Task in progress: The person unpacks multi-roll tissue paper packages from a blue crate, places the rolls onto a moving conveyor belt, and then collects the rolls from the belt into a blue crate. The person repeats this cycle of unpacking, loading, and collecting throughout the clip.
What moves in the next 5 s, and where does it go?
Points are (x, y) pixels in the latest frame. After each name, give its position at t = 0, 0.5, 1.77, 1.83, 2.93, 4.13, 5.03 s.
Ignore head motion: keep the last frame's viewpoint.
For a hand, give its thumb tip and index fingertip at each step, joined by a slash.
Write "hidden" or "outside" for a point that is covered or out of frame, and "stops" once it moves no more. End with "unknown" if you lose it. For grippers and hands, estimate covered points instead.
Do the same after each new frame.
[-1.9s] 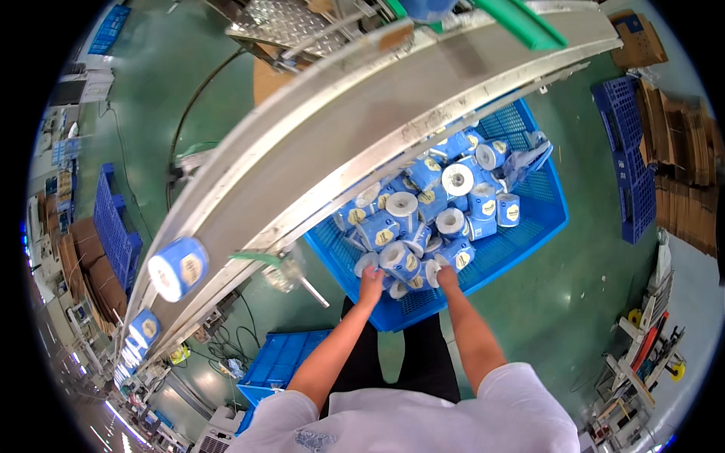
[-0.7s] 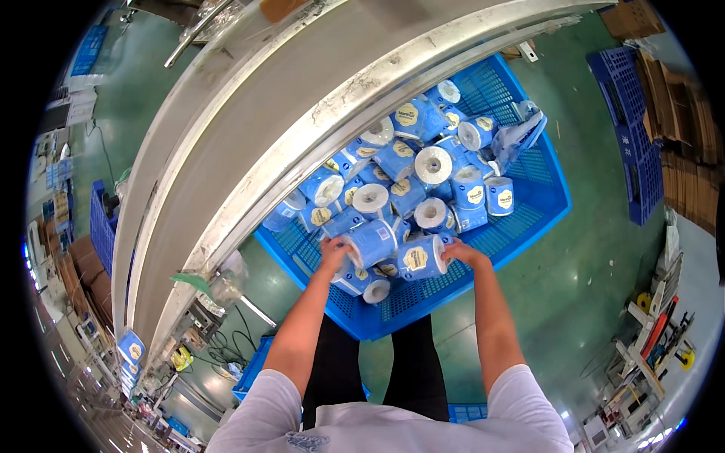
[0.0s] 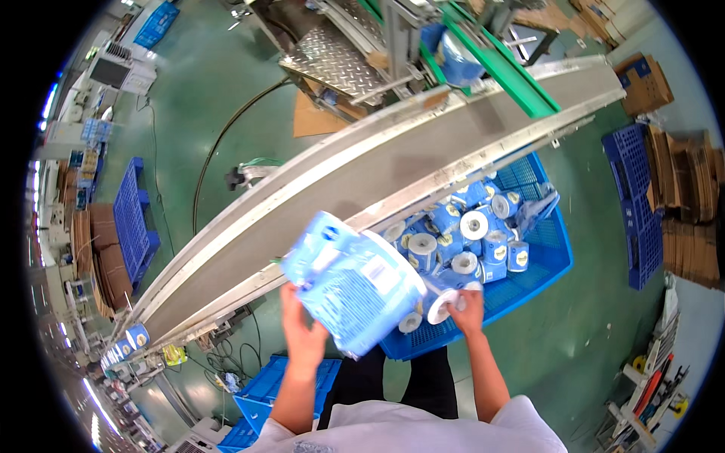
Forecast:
blue-wrapped tissue roll: (362, 294) (241, 235) hidden hidden hidden hidden hidden
blue-wrapped tissue roll: (317, 251) (206, 258) hidden hidden hidden hidden hidden
blue-wrapped tissue roll: (436, 300) (286, 214) hidden hidden hidden hidden hidden
blue-wrapped tissue roll: (462, 289) (348, 180) (244, 287) (244, 287) hidden hidden hidden
blue-wrapped tissue roll: (423, 249) (423, 249) (439, 237) (432, 234) (267, 227) hidden hidden
blue-wrapped tissue roll: hidden hidden (443, 195) (435, 195) (220, 239) hidden hidden
blue-wrapped tissue roll: (464, 265) (464, 265) (471, 258) (466, 256) (326, 216) hidden hidden
blue-wrapped tissue roll: (473, 225) (473, 225) (473, 226) (468, 225) (386, 175) (188, 297) hidden
blue-wrapped tissue roll: hidden hidden (391, 304) (391, 304) (391, 304) (389, 316) (416, 311)
left hand: (331, 309)/(316, 281) (227, 251)/(200, 241) (433, 236)/(433, 224) (432, 225)/(432, 213) (250, 242)/(230, 230) (381, 307)/(386, 300) (416, 306)/(412, 294)
right hand: (449, 305)/(458, 292) (309, 216)/(319, 186) (472, 250)/(474, 243) (469, 248)/(470, 239) (343, 211)/(352, 183) (449, 288)/(450, 282) (469, 290)/(474, 275)

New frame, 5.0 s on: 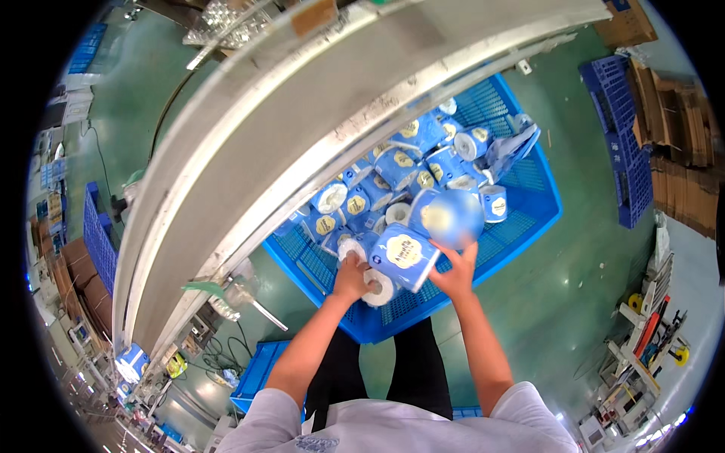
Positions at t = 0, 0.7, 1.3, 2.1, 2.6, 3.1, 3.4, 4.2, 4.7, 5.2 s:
blue-wrapped tissue roll: (377, 288) (169, 275) (124, 336) hidden hidden hidden hidden hidden hidden hidden
blue-wrapped tissue roll: (353, 249) (131, 294) (112, 351) hidden hidden hidden hidden hidden hidden hidden
blue-wrapped tissue roll: (404, 256) (198, 215) (124, 302) hidden hidden hidden hidden hidden hidden hidden
blue-wrapped tissue roll: (447, 217) (259, 144) (181, 251) (137, 333) hidden hidden hidden hidden hidden hidden
blue-wrapped tissue roll: hidden (327, 328) (327, 328) (373, 286) (358, 235) (382, 265) (244, 255) (121, 308) hidden hidden
blue-wrapped tissue roll: hidden hidden hidden (411, 254) (465, 219) (467, 234) (396, 255) (134, 284) hidden hidden
blue-wrapped tissue roll: (465, 195) (465, 195) (465, 195) (465, 195) (465, 195) (471, 198) (448, 163) (164, 255) (164, 255) hidden
blue-wrapped tissue roll: (493, 204) (493, 204) (493, 204) (493, 204) (493, 204) (493, 204) (493, 204) (493, 204) (493, 204) (510, 193)
blue-wrapped tissue roll: hidden hidden hidden (464, 221) (464, 221) (464, 221) (464, 221) (464, 221) (469, 214) (490, 208)
blue-wrapped tissue roll: (330, 197) (330, 197) (330, 197) (330, 197) (330, 197) (330, 197) hidden hidden (318, 194) (379, 237)
left hand: (376, 282)/(369, 268) (153, 291)/(145, 286) (176, 278)/(129, 258) (377, 301)/(367, 280) (350, 230)/(342, 221) (359, 273)/(348, 255) (218, 296)/(196, 258) (328, 300)/(326, 283) (316, 195)/(303, 178) (382, 221)/(383, 215)
right hand: (431, 263)/(435, 245) (194, 225)/(194, 191) (354, 307)/(348, 286) (410, 245)/(425, 245) (466, 212)/(471, 198) (469, 231)/(474, 219) (446, 255)/(455, 216) (368, 251)/(367, 243) (458, 220)/(465, 205) (490, 199)/(496, 184)

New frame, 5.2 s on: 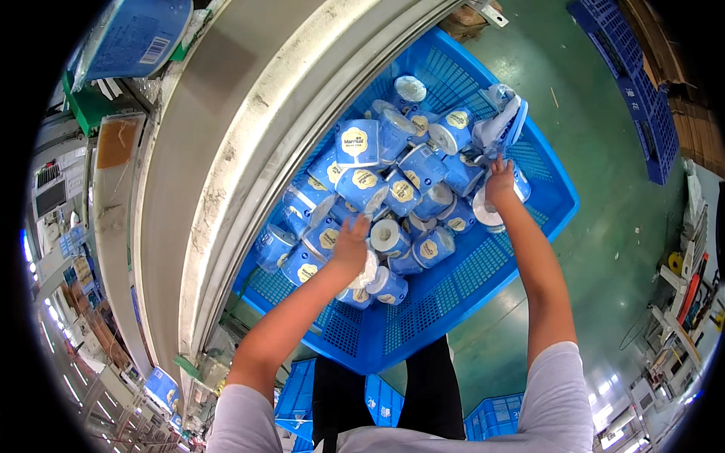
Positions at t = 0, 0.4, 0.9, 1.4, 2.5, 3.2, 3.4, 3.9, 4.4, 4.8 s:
blue-wrapped tissue roll: (512, 183) (507, 177) (490, 224) (164, 242) (163, 381) hidden hidden hidden hidden hidden
blue-wrapped tissue roll: (489, 207) (491, 205) (442, 307) (110, 376) hidden hidden hidden hidden hidden hidden
blue-wrapped tissue roll: (360, 267) (338, 224) (329, 389) (143, 353) hidden hidden hidden hidden hidden hidden
blue-wrapped tissue roll: (361, 188) (364, 187) (225, 354) (129, 374) hidden hidden hidden hidden hidden hidden
blue-wrapped tissue roll: hidden hidden hidden hidden (310, 267) (314, 276) (287, 293) (150, 331) hidden hidden
blue-wrapped tissue roll: hidden hidden hidden hidden (394, 283) (396, 275) (385, 276) (132, 334) hidden hidden
blue-wrapped tissue roll: (387, 237) (387, 237) (387, 237) (387, 237) (387, 237) (405, 236) (430, 237) (159, 259) (160, 356) (160, 356)
blue-wrapped tissue roll: hidden hidden hidden hidden hidden hidden hidden hidden (301, 213) (315, 195)
left hand: (358, 252)/(359, 244) (357, 214)/(368, 199) (301, 380)/(278, 354) (143, 357)/(137, 350) (299, 282)/(302, 260) (306, 285)/(294, 270) (276, 323)/(253, 299) (143, 346)/(142, 336) (318, 313)/(290, 291) (314, 216)/(301, 193)
right hand: (489, 195)/(494, 174) (494, 197)/(497, 184) (484, 307)/(503, 272) (133, 339)/(122, 309) (390, 287)/(399, 277) (400, 271)/(396, 255) (410, 289)/(415, 263) (128, 319)/(119, 297) (405, 256)/(411, 248) (440, 245)/(442, 230)

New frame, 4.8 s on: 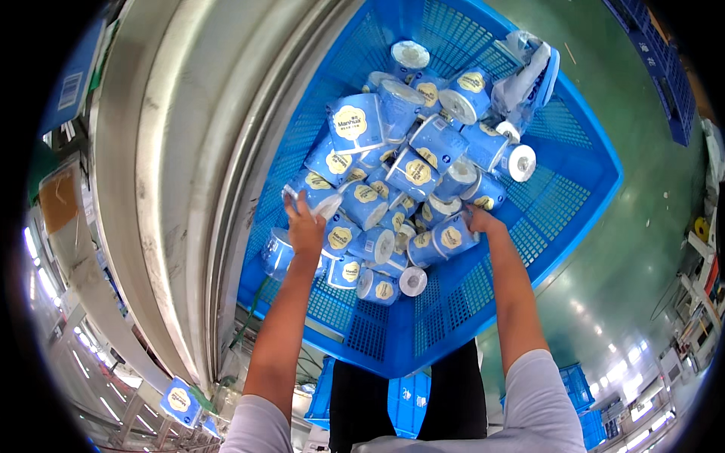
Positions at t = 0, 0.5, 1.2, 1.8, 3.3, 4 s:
blue-wrapped tissue roll: (313, 195) (353, 170) (381, 280) (155, 420) hidden hidden
blue-wrapped tissue roll: hidden hidden (333, 235) (163, 410) hidden hidden
blue-wrapped tissue roll: (455, 234) (439, 228) (474, 228) (131, 399) hidden hidden
blue-wrapped tissue roll: hidden hidden (499, 188) (155, 282) (189, 417) hidden
blue-wrapped tissue roll: hidden hidden hidden hidden (340, 250) (314, 282)
blue-wrapped tissue roll: hidden hidden hidden hidden (293, 263) (280, 254)
blue-wrapped tissue roll: hidden hidden hidden hidden (421, 216) (396, 246)
left hand: (318, 216)/(299, 193) (329, 181)/(345, 168) (365, 288)/(350, 269) (171, 406)/(162, 398) (333, 267)/(324, 246) (313, 279)/(302, 257)
right hand: (465, 228)/(466, 211) (460, 228)/(460, 207) (497, 238)/(507, 222) (130, 393)/(111, 377) (427, 222)/(423, 212) (421, 267)/(422, 241)

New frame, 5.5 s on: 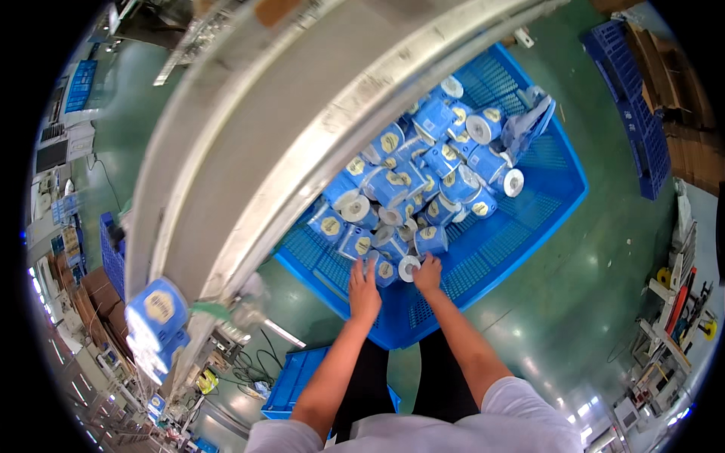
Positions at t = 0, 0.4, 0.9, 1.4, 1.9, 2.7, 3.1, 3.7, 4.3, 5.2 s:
blue-wrapped tissue roll: (355, 242) (361, 241) (379, 246) (355, 211) (425, 244) (172, 279) (156, 355) hidden hidden hidden
blue-wrapped tissue roll: (386, 187) (386, 187) (386, 187) (385, 187) (392, 203) (145, 316) (140, 362) hidden hidden hidden
blue-wrapped tissue roll: (431, 240) (429, 237) (424, 242) (447, 203) (492, 214) (171, 228) (157, 321) hidden hidden hidden
blue-wrapped tissue roll: (459, 183) (459, 183) (459, 183) (466, 183) (427, 177) (192, 169) (169, 298) (169, 298) hidden hidden
blue-wrapped tissue roll: (382, 271) (382, 271) (382, 271) (382, 271) (382, 271) (382, 271) (382, 271) (377, 273) (368, 245) (437, 296)
blue-wrapped tissue roll: (327, 223) (327, 223) (327, 223) (327, 223) (327, 223) (327, 223) (327, 223) (327, 223) (327, 223) (366, 253)
blue-wrapped tissue roll: hidden hidden hidden hidden hidden hidden hidden (383, 242) (435, 228) (516, 245)
blue-wrapped tissue roll: hidden hidden hidden hidden hidden hidden hidden (445, 206) (445, 206) (540, 210)
left hand: (371, 288)/(373, 262) (350, 252)/(366, 236) (374, 246)/(373, 231) (370, 210)/(389, 203) (420, 238)/(413, 222) (161, 293)/(151, 291) (370, 400)/(380, 392) (364, 259)/(367, 270) (363, 245)/(356, 231) (405, 315)/(396, 287)
right hand: (412, 267)/(425, 251) (420, 252)/(442, 232) (423, 240)/(433, 238) (449, 197)/(455, 188) (504, 231)/(506, 224) (146, 244)/(132, 194) (436, 207)/(431, 204) (378, 236)/(401, 230) (443, 223)/(444, 213) (528, 262)/(537, 244)

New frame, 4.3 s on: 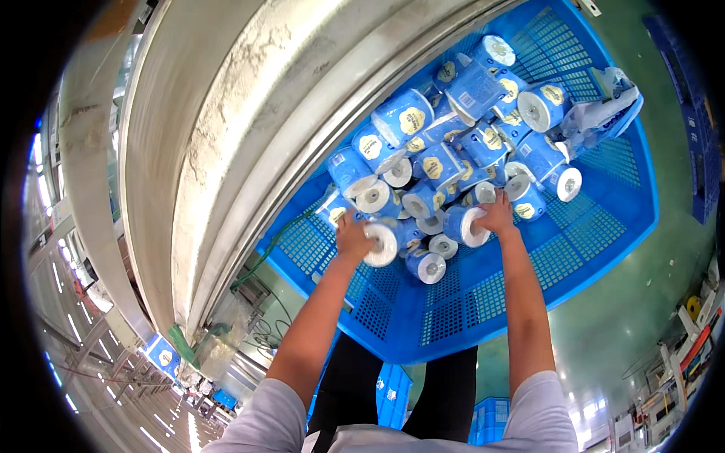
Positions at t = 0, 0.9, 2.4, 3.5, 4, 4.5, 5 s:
blue-wrapped tissue roll: (382, 242) (413, 400) (113, 401) hidden hidden hidden hidden
blue-wrapped tissue roll: (336, 212) (302, 355) (113, 410) hidden hidden hidden hidden
blue-wrapped tissue roll: (466, 224) (556, 321) (116, 394) hidden hidden hidden hidden
blue-wrapped tissue roll: (481, 196) (602, 260) (128, 383) hidden hidden hidden hidden
blue-wrapped tissue roll: hidden hidden (149, 42) (158, 342) hidden hidden hidden
blue-wrapped tissue roll: (403, 117) hidden hidden (407, 115) (390, 228) hidden hidden
blue-wrapped tissue roll: (475, 91) hidden hidden (474, 74) (443, 145) (453, 181) (544, 243)
blue-wrapped tissue roll: hidden hidden hidden hidden hidden (477, 143) (472, 167)
left hand: (375, 241)/(369, 223) (381, 389)/(365, 370) (304, 428)/(287, 418) (383, 125)/(405, 103) (389, 214)/(392, 201) (382, 168)/(387, 158) (411, 228)/(411, 223)
right hand: (475, 220)/(478, 206) (565, 332)/(585, 305) unknown

